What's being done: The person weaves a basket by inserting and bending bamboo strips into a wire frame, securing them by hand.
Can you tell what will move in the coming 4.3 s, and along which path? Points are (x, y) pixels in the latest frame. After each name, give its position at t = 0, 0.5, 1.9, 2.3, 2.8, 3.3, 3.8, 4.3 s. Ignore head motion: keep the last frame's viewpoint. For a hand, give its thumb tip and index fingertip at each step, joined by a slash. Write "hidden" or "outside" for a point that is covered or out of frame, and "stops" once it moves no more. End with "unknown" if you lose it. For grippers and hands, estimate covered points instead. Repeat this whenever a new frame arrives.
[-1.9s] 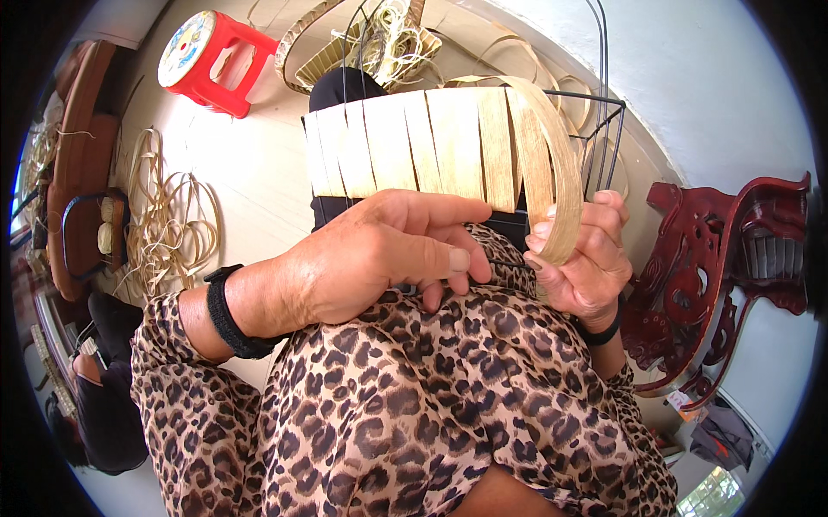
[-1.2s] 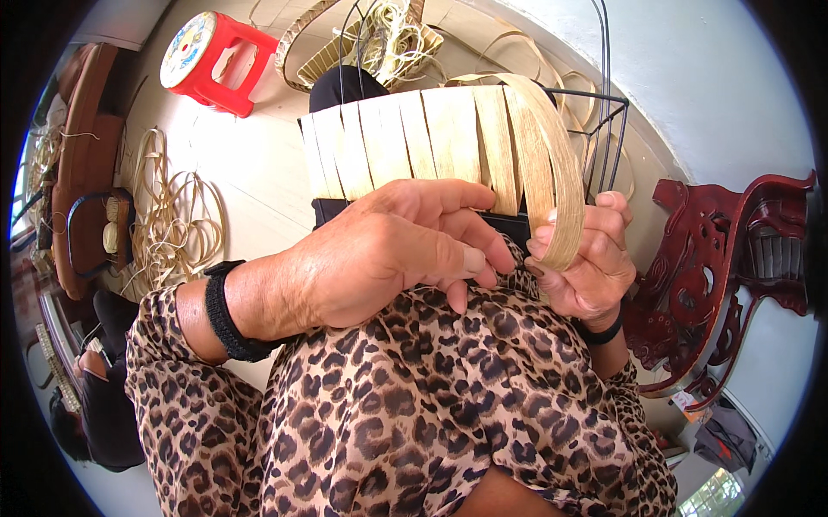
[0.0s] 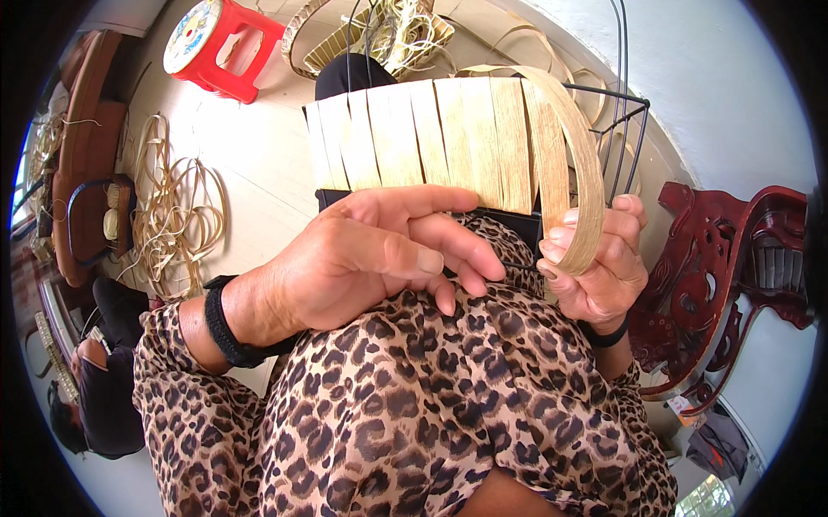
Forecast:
wire basket frame with woven strips: (459, 142) (461, 146) (470, 144) (479, 144) (480, 147) (463, 126) (489, 136) (485, 140)
long flat bamboo strip: (589, 174) (594, 171) (501, 156) (508, 147) (503, 138) (560, 96) (664, 302) (561, 287)
left hand: (437, 247)/(496, 190) (377, 141)/(395, 111) (493, 188)/(521, 70) (481, 193)/(512, 72) (480, 193)/(510, 72) (509, 196)/(556, 71) (554, 183)/(591, 71) (547, 184)/(586, 74)
right hand: (549, 258)/(561, 243) (556, 259)/(562, 242) (519, 251)/(530, 249) (592, 194)/(587, 182) (618, 134)/(608, 125) (579, 141)/(609, 136) (721, 444)/(710, 460) (597, 300)/(586, 288)

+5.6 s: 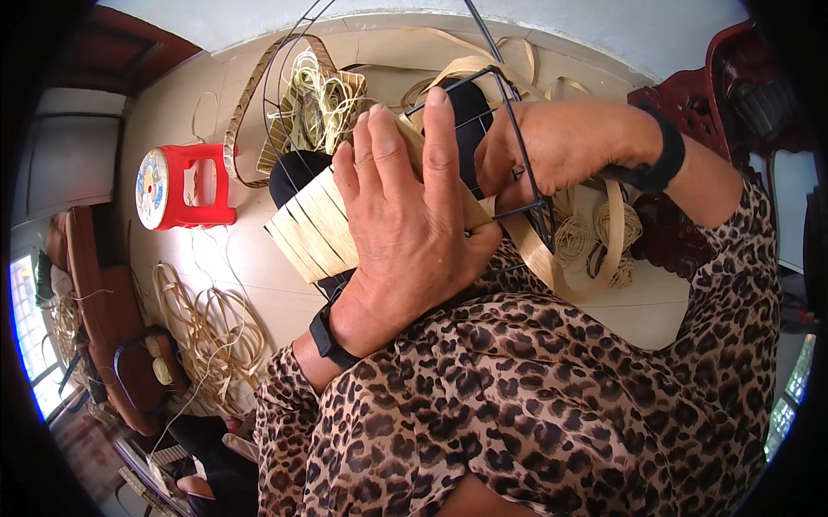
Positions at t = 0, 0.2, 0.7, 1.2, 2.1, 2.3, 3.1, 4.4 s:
wire basket frame with woven strips: (411, 194) (408, 196) (428, 170) (434, 239) (437, 229) (437, 231) (443, 226) (447, 232)
long flat bamboo strip: (550, 271) (551, 270) (579, 254) (550, 305) (618, 275) (506, 111) (602, 183) (504, 119)
left hand: (479, 205)/(453, 82) (487, 205)/(454, 76) (451, 71)/(458, 87) (512, 159)/(497, 196) (499, 147)/(500, 179) (495, 145)/(501, 169) (495, 135)/(506, 142) (523, 157)/(534, 149)
right hand: (519, 200)/(507, 186) (514, 186)/(498, 173) (513, 124)/(509, 115) (517, 158)/(508, 150) (611, 177)/(589, 159) (552, 257)/(563, 234) (545, 94)/(527, 67) (500, 55)/(486, 43)

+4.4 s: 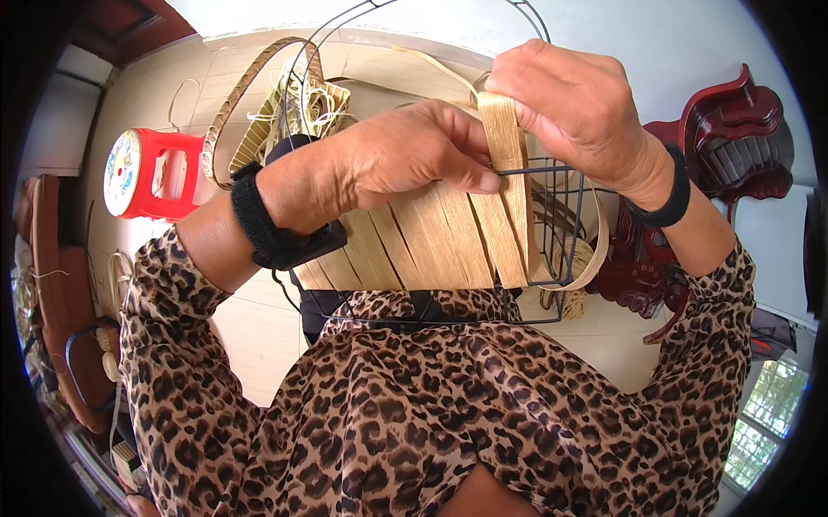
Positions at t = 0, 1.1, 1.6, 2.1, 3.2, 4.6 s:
wire basket frame with woven strips: (430, 233) (446, 215) (443, 222) (431, 215) (434, 220) (436, 219)
long flat bamboo strip: (505, 142) (485, 75) (502, 70) (470, 57) (477, 66) (438, 77)
left hand: (513, 179)/(520, 171) (522, 159)/(524, 161) (533, 168)/(536, 164) (514, 153)/(515, 151) (524, 152)/(526, 145) (501, 159)/(514, 152)
right hand: (518, 85)/(513, 74) outside unknown

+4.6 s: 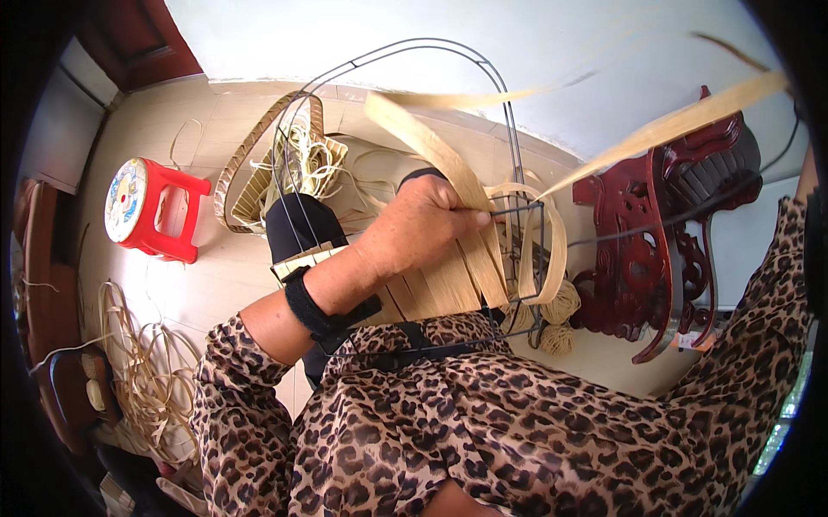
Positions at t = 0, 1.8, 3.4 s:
long flat bamboo strip: (433, 145) (512, 157) (509, 146)
right hand: (708, 70)/(701, 64) (694, 60)/(700, 48) outside

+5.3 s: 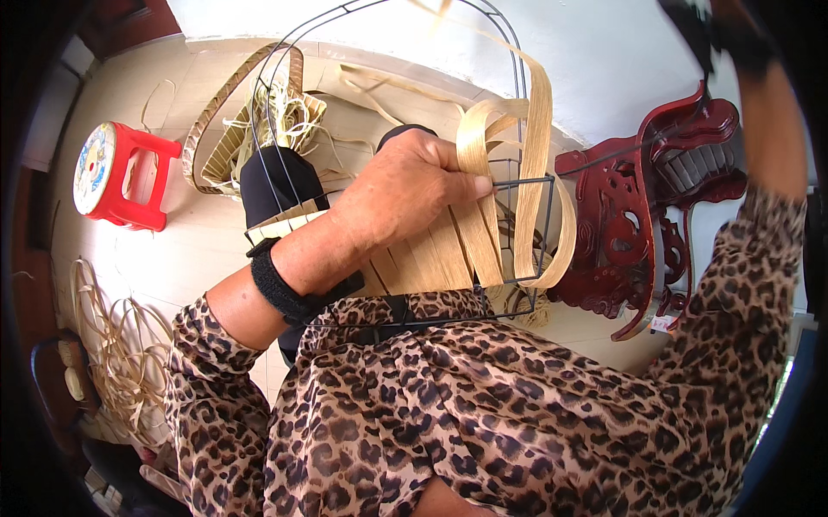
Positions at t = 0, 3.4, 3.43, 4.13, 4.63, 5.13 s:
long flat bamboo strip: (498, 119) (489, 144) (488, 144) (472, 103) (510, 118) (482, 111)
left hand: (492, 177)/(488, 181) (503, 185)/(498, 188) (503, 186)/(498, 189) (493, 176)/(488, 179) (515, 200)/(513, 201) (485, 170)/(479, 178)
right hand: outside (537, 182)/(533, 160) (535, 184)/(533, 160) (488, 138)/(488, 139) unknown

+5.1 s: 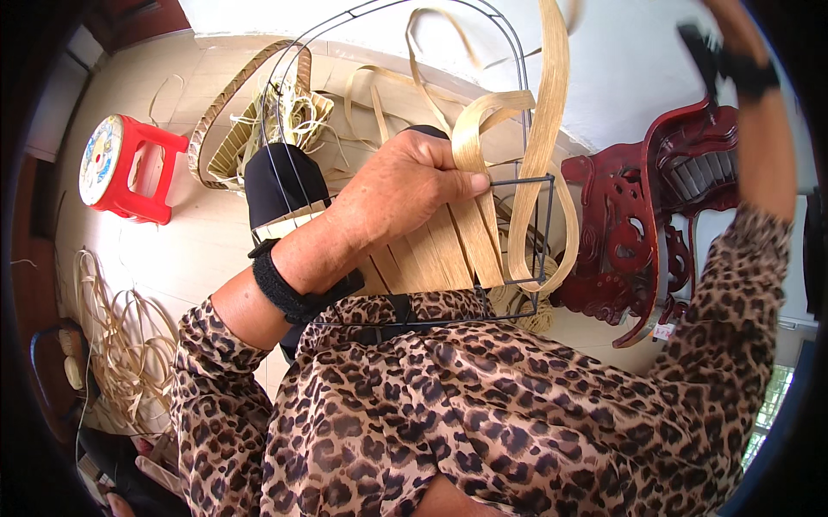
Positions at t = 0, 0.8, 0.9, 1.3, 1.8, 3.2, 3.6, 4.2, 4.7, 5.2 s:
long flat bamboo strip: (492, 114) (475, 147) (466, 134) (498, 129) (512, 126) (485, 111) (492, 119) (464, 91) (487, 119) (479, 114)
left hand: (493, 172)/(487, 180) (502, 179)/(486, 192) (498, 186)/(476, 200) (504, 181)/(505, 178) (512, 183)/(511, 181) (492, 169)/(487, 173) (509, 158)/(497, 181) (474, 148)/(482, 154) (469, 183)/(477, 179) (432, 116)/(461, 118)
right hand: outside (481, 126)/(498, 114) (451, 81)/(464, 68) unknown

